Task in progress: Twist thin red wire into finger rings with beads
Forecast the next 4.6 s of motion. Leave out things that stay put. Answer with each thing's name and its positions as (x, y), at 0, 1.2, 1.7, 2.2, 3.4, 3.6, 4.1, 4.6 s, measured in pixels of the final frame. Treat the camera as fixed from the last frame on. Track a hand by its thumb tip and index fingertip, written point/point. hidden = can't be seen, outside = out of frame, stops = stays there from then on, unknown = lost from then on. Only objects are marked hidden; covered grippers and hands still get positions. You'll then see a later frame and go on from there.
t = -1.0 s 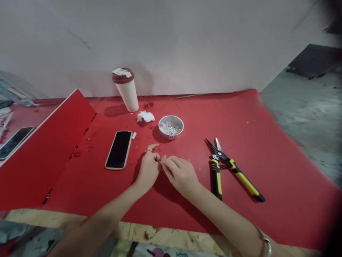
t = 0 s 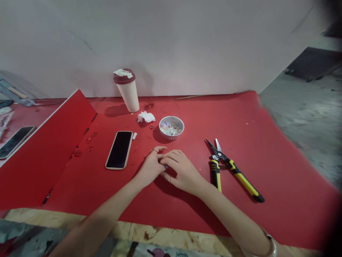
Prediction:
thin red wire with purple bead: (166, 166) (166, 163) (162, 156) (164, 157) (164, 160) (163, 160) (164, 160) (161, 161)
left hand: (168, 167)/(167, 150) (173, 163)/(170, 153) (170, 150)/(164, 161) (171, 153)/(161, 166) (169, 154)/(161, 165) (169, 153)/(161, 165) (170, 153)/(162, 166) (167, 153)/(157, 165)
right hand: (162, 170)/(160, 168) (167, 166)/(162, 160) unknown

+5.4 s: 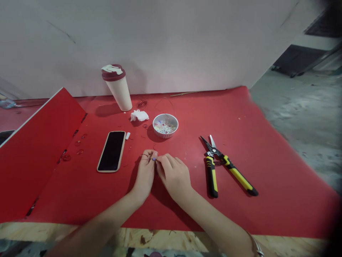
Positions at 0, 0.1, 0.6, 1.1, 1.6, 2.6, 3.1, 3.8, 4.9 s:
thin red wire with purple bead: (154, 158) (154, 158) (161, 171) (162, 168) (163, 167) (170, 158) (166, 153) stops
left hand: (159, 154)/(155, 156) (159, 153)/(155, 154) (163, 173)/(168, 159) (169, 169)/(168, 157) (167, 167)/(168, 157) (165, 159)/(163, 161) (164, 153)/(161, 158) stops
right hand: (159, 160)/(156, 164) (159, 162)/(156, 159) (158, 173)/(153, 168) (157, 174)/(154, 166) (158, 172)/(155, 164) (163, 165)/(161, 152) (167, 153)/(167, 153) (167, 155)/(165, 158) (166, 152)/(165, 161)

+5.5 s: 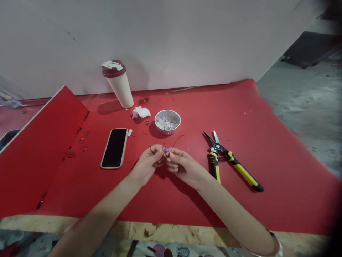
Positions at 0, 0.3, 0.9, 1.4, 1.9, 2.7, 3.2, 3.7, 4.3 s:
right hand: (168, 155)/(169, 158) (171, 153)/(170, 158) (169, 155)/(169, 158) (170, 153)/(168, 159) (171, 156)/(169, 159) (174, 155)/(176, 156) (171, 153)/(176, 157) (171, 153)/(173, 159) (169, 152)/(173, 158)

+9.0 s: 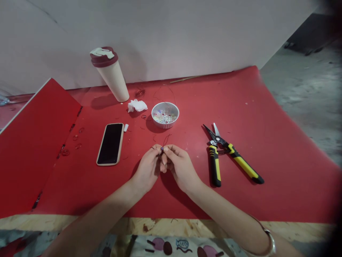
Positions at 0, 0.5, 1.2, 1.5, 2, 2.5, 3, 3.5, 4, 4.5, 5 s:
right hand: (163, 147)/(165, 155) (166, 142)/(168, 153) (167, 145)/(170, 154) (168, 147)/(174, 154) (167, 147)/(171, 154) (163, 148)/(167, 156) (163, 149)/(165, 156) (162, 149)/(165, 157) (162, 148)/(164, 156) (165, 145)/(168, 154) (168, 143)/(168, 152)

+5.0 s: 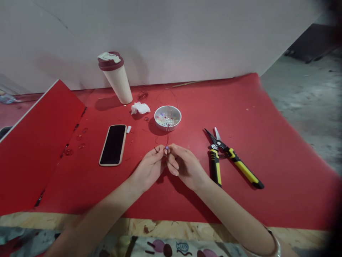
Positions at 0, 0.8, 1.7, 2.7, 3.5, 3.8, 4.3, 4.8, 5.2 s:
thin red wire with purple bead: (167, 148) (174, 144) (175, 139) (173, 142) (176, 140) (173, 141) stops
smartphone in a beige case: (113, 145) (113, 145) (117, 134) hidden (113, 139) (113, 139) (113, 139) (113, 137) (115, 143)
left hand: (165, 149)/(165, 154) (151, 140)/(152, 141) (128, 137)/(110, 128) unknown
right hand: (170, 145)/(171, 154) (176, 144)/(178, 149) (177, 141)/(178, 145) (174, 143)/(177, 148) (177, 139)/(180, 146) (174, 140)/(177, 147) stops

